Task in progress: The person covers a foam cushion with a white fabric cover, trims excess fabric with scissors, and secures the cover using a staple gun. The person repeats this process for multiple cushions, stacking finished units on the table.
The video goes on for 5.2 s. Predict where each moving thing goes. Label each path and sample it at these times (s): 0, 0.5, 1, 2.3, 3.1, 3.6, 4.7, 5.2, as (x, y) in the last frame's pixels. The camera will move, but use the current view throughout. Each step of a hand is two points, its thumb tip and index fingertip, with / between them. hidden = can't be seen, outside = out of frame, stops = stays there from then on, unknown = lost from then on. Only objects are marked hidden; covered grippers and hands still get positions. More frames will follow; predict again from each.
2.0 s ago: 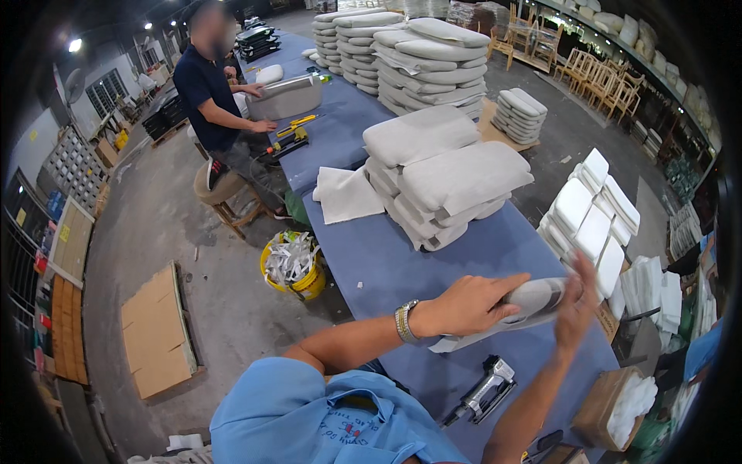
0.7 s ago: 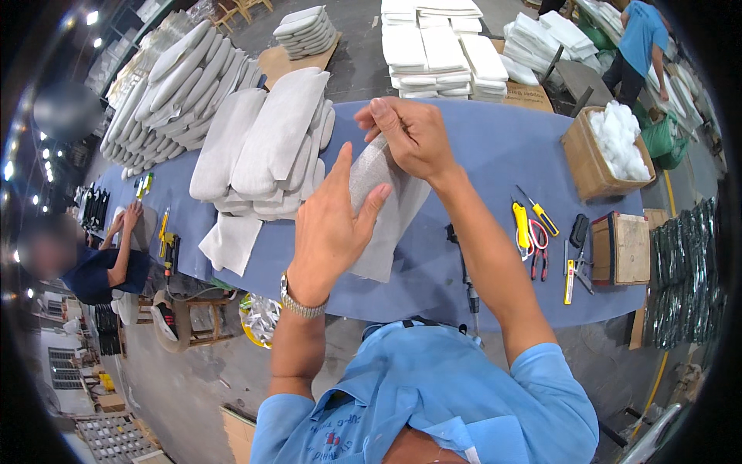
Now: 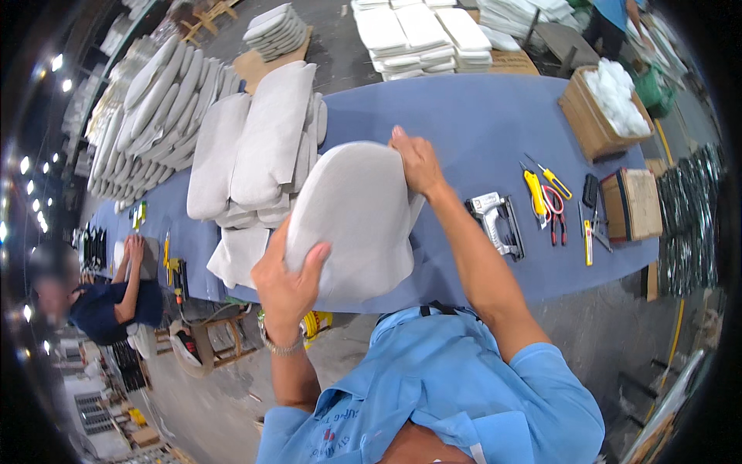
gray fabric-covered cushion: (354, 220) (323, 278) (352, 250) (254, 253) (237, 266) (335, 210) (297, 172) (319, 161)
left hand: (326, 244)/(295, 215) (271, 336)/(256, 317) (284, 307)/(272, 287) (244, 235)/(256, 198) (228, 244)/(224, 226) (327, 200)/(320, 163) (293, 147)/(292, 132) (310, 123)/(309, 116)
right hand: (397, 128)/(397, 164) (402, 197)/(391, 210) (434, 165)/(417, 177) (264, 184)/(257, 165) (226, 213)/(249, 226) (327, 154)/(342, 159) (302, 111)/(317, 146) (346, 124)/(348, 157)

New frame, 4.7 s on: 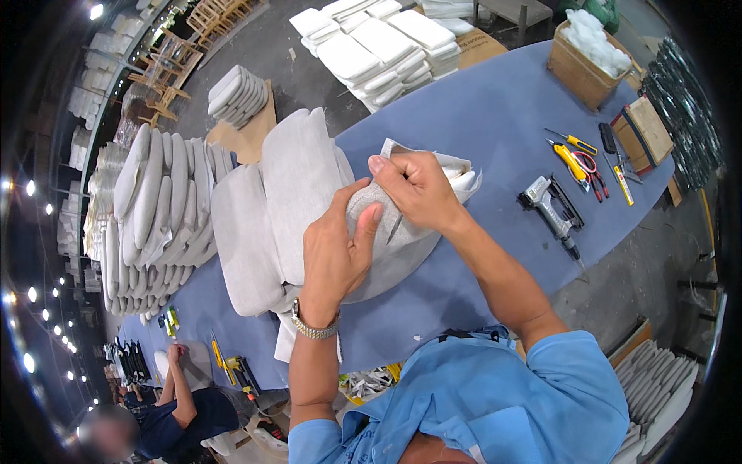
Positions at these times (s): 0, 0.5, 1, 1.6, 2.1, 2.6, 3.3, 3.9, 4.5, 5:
gray fabric-covered cushion: (392, 232) (413, 211) (428, 249) (488, 234) (489, 228) (493, 197) (481, 200) (487, 188) stops
silver pneumatic staple gun: (551, 209) (551, 209) (551, 209) (551, 209) (551, 209) (551, 209) (551, 209) (550, 187) (504, 145) (496, 138)
left hand: (380, 205)/(364, 188) (399, 171)/(381, 163) (359, 217)/(382, 209) (438, 146)/(448, 148) (459, 154)/(458, 128) (456, 137)/(464, 137) (457, 166)/(462, 162) (465, 160)/(466, 155) stops
right hand: (373, 160)/(399, 194) (428, 161)/(435, 196) (443, 227)/(441, 210) (481, 138)/(470, 157) (466, 135)/(466, 156) (467, 142)/(479, 155) (503, 188)/(510, 188) (545, 199)/(538, 164) (507, 152)/(481, 126) (503, 148)/(471, 128)

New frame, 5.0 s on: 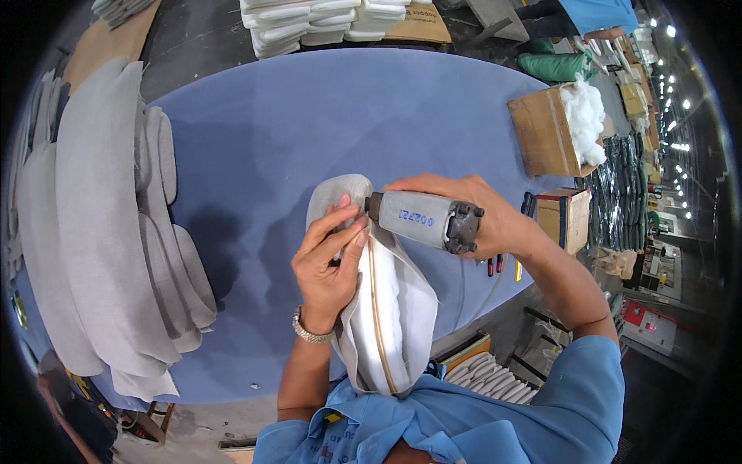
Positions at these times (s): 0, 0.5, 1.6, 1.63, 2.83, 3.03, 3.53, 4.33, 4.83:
gray fabric-covered cushion: (377, 290) (375, 296) (292, 299) (291, 299) (391, 402) (391, 424) outside (419, 452) outside
silver pneumatic staple gun: (423, 220) (412, 221) (379, 253) (395, 255) (437, 268) stops
left hand: (361, 232)/(364, 221) (354, 158)/(369, 184) (290, 140)/(284, 155) (296, 142)/(283, 156) outside/(293, 434) outside/(314, 449) outside outside outside
right hand: (431, 252)/(393, 190) (412, 250)/(378, 195) (372, 266)/(369, 222) (383, 273)/(384, 230) (479, 420)/(499, 403) outside outside (521, 397)/(478, 388) unknown

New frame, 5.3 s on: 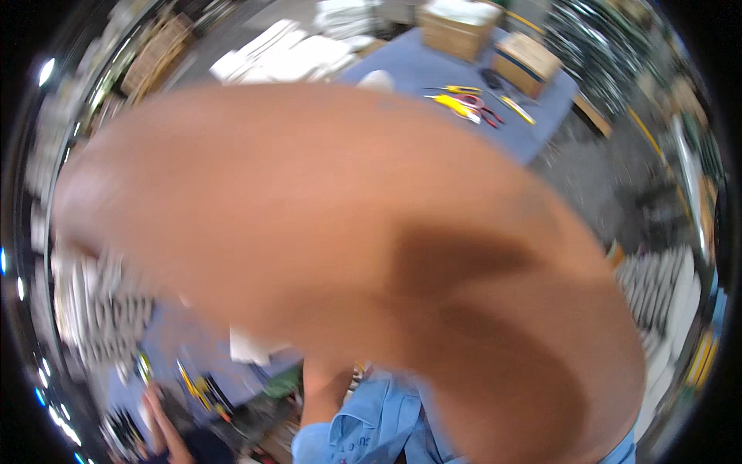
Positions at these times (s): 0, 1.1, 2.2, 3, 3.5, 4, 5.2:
gray fabric-covered cushion: (376, 81) (383, 135) (395, 169) (293, 156) (394, 146) (355, 162) (358, 167)
left hand: (367, 186)/(333, 155) (388, 148)/(348, 128) (412, 43)/(401, 37) (423, 46)/(402, 48) (363, 53)/(365, 63) (285, 81)/(286, 133) (277, 147)/(299, 171)
right hand: (139, 203)/(137, 188) (373, 81)/(359, 121) (391, 46)/(390, 58) (275, 97)/(289, 113) (317, 73)/(308, 90) (431, 131)/(425, 139) (360, 135)/(342, 121)

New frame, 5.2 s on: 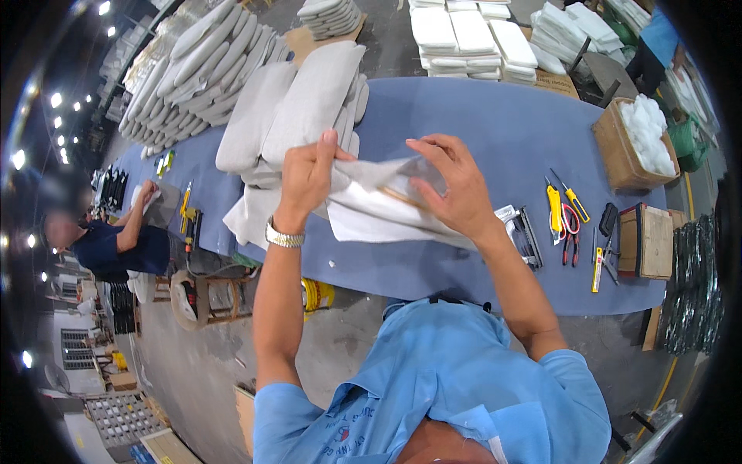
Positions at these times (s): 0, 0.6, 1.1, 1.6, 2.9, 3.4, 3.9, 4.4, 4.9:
gray fabric-covered cushion: (388, 203) (393, 200) (382, 185) (427, 268) (422, 260) (442, 255) (434, 274) stops
red and white scissors: (568, 220) (568, 220) (568, 220) (568, 220) (556, 212) (565, 225) (512, 270) (488, 292) (485, 296)
large yellow utility knife: (553, 210) (553, 210) (553, 210) (553, 210) (521, 200) (523, 194) stops
left hand: (332, 130)/(348, 156) (350, 187)/(369, 170) (403, 224)/(391, 212) (414, 259)/(404, 249) (488, 284)/(490, 278) (475, 249)/(486, 225) (457, 254)/(470, 212) (459, 254)/(473, 216) (457, 253)/(474, 218)
right hand: (420, 176)/(413, 151) (400, 165)/(402, 187) (412, 145)/(396, 169) (464, 229)/(456, 245) (553, 210)/(559, 196) (563, 238)/(574, 219) (500, 267)/(475, 269) (486, 270)/(450, 282) (481, 267)/(447, 279)

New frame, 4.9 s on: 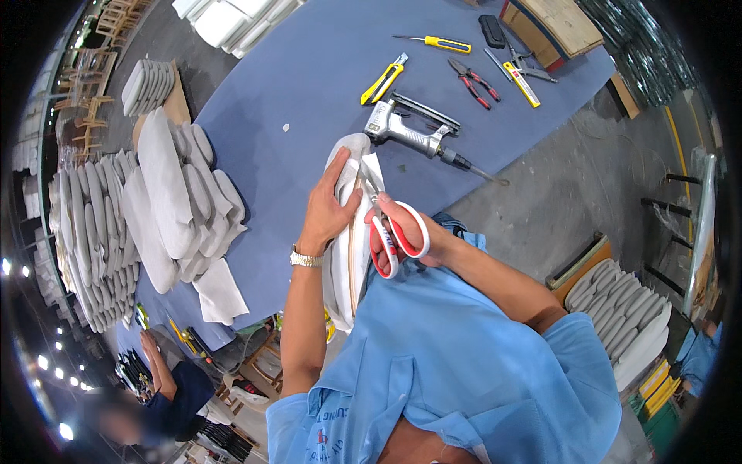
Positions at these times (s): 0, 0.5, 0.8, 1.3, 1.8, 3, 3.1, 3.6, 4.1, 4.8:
gray fabric-covered cushion: (351, 232) (357, 230) (353, 231) (355, 228) (352, 227) (350, 212) (348, 211) (351, 223) (348, 224) (342, 219)
red and white scissors: (391, 226) (399, 219) (394, 228) (396, 223) (392, 215) (465, 112) stops
left hand: (360, 192)/(346, 150) (371, 199)/(351, 154) (366, 197)/(347, 156) (370, 199)/(347, 152) (369, 197)/(358, 149) (362, 190)/(350, 144) (363, 192)/(353, 147) (373, 192)/(362, 158) (351, 160)/(346, 125) (342, 174)/(343, 158)
right hand: (381, 191)/(368, 225) (390, 193)/(374, 215) (383, 203)/(369, 227) (385, 199)/(370, 221) (380, 194)/(371, 217) (373, 148)/(377, 129) (362, 159)/(369, 144) (373, 160)/(386, 164) (367, 161)/(376, 173) (358, 163)/(359, 172)

